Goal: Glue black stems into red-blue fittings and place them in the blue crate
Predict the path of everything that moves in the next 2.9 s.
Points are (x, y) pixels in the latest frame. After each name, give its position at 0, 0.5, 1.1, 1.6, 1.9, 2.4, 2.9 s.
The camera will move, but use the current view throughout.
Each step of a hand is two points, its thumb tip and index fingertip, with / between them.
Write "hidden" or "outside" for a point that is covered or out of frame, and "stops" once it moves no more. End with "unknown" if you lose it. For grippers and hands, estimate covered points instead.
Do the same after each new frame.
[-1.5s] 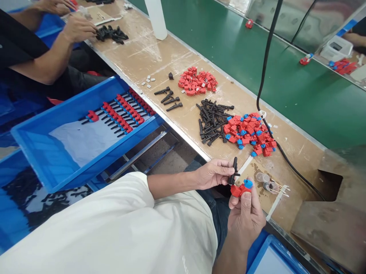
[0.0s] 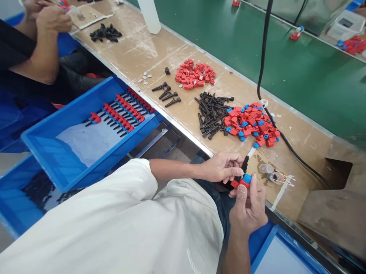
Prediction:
black plastic stem: (244, 165) (246, 172) (240, 173) (246, 179) (246, 178) outside hidden
red-blue fitting: (241, 181) (243, 191) (239, 193) (248, 200) (248, 200) outside hidden
left hand: (250, 179)/(240, 171) (238, 190)/(254, 191) (234, 186)/(243, 192) (242, 187)/(245, 196) unknown
right hand: (240, 188)/(256, 177) (233, 190)/(247, 184) (225, 189)/(243, 186) (251, 198)/(239, 196) (255, 196)/(233, 198) outside unknown

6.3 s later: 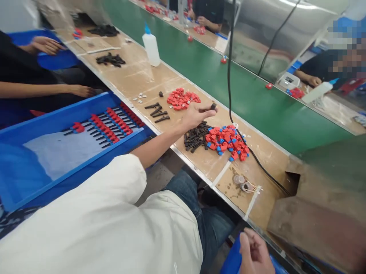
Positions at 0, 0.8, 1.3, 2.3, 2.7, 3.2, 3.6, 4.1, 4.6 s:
black plastic stem: (210, 108) (227, 193) (224, 192) (230, 195) (232, 196) (233, 202) (231, 199) (229, 197) (226, 204)
wooden glue swab: hidden (253, 189) (251, 185) (263, 194) (267, 200) (253, 205) (243, 206) (236, 205) (252, 212)
left hand: (219, 115)/(219, 113) (230, 195)/(231, 198) (228, 191)/(230, 194) (233, 192)/(234, 196) (235, 193)/(235, 199) (237, 200)/(236, 206) (236, 201)/(232, 204) (235, 199)/(230, 203) (230, 200)/(231, 208)
right hand: (247, 230)/(251, 226) (252, 186)/(254, 188) (251, 179)/(253, 182) (261, 190)/(265, 198) (271, 201)/(269, 208) (256, 204)/(259, 208) (241, 206)/(242, 206) (237, 208)/(236, 205) (251, 213)/(253, 211)

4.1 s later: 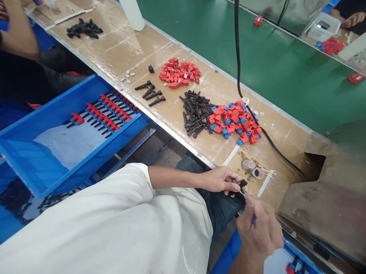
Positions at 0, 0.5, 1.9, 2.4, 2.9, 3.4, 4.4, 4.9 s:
black plastic stem: (238, 187) (235, 194) (225, 182) (212, 167) (210, 162) (208, 158) (234, 192) (231, 186)
red-blue fitting: hidden hidden hidden hidden hidden (242, 138) (245, 202) (243, 207)
wooden glue swab: (247, 196) (267, 204) hidden hidden hidden hidden hidden hidden
left hand: (246, 192)/(240, 192) (239, 192)/(241, 197) (227, 180)/(229, 183) (214, 163)/(218, 166) (212, 158)/(216, 161) (209, 155)/(214, 158) (242, 190)/(234, 191) (238, 185)/(234, 187)
right hand: (248, 199)/(247, 197) (265, 205)/(267, 203) (279, 182)/(293, 177) (235, 133)/(230, 127) (231, 134)/(232, 132) (237, 141)/(241, 139) (248, 207)/(248, 195) (255, 221)/(248, 206)

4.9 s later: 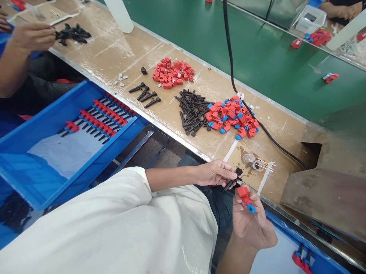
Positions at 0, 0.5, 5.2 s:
black plastic stem: (233, 180) (231, 187) (250, 229)
red-blue fitting: (246, 199) (251, 190) (240, 250)
left hand: (239, 177)/(236, 180) (239, 186)/(234, 189) (242, 242)/(237, 231)
right hand: (259, 211)/(251, 197) (250, 193)/(249, 183) (226, 227)/(223, 240)

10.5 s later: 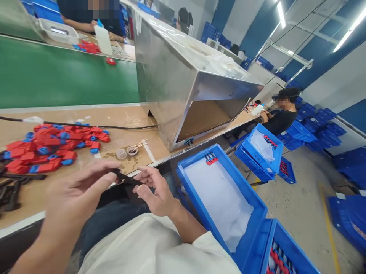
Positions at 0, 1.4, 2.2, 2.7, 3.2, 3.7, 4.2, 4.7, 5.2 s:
black plastic stem: (128, 180) hidden hidden (107, 180) (93, 156) (91, 160) (94, 161) (99, 162) (95, 161)

